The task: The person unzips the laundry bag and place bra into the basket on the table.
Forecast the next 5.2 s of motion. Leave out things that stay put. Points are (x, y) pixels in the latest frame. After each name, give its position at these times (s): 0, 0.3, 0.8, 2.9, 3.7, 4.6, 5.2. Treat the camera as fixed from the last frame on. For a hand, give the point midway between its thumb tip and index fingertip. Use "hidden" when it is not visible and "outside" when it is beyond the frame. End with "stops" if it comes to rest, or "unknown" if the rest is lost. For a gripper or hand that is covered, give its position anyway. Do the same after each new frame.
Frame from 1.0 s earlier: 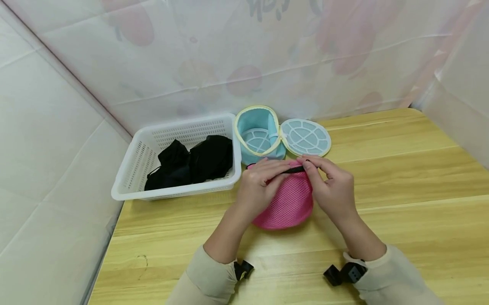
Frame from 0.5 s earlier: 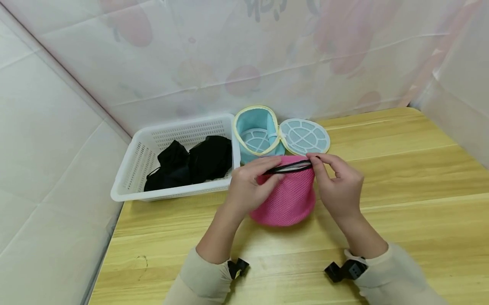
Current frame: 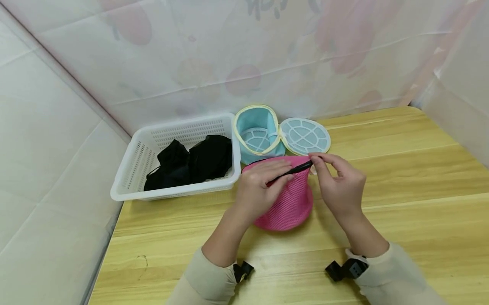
pink mesh laundry bag: (282, 196) (286, 194) (286, 197) (300, 195) (298, 195) (297, 192) (294, 181)
yellow bra with black straps: hidden hidden hidden (301, 182) (302, 186) (307, 183) (224, 125)
left hand: (302, 173) (299, 173) (308, 172) (301, 192) (314, 187) (310, 188) (231, 125)
right hand: (321, 156) (331, 152) (315, 163) (351, 143) (324, 154) (329, 153) (331, 151)

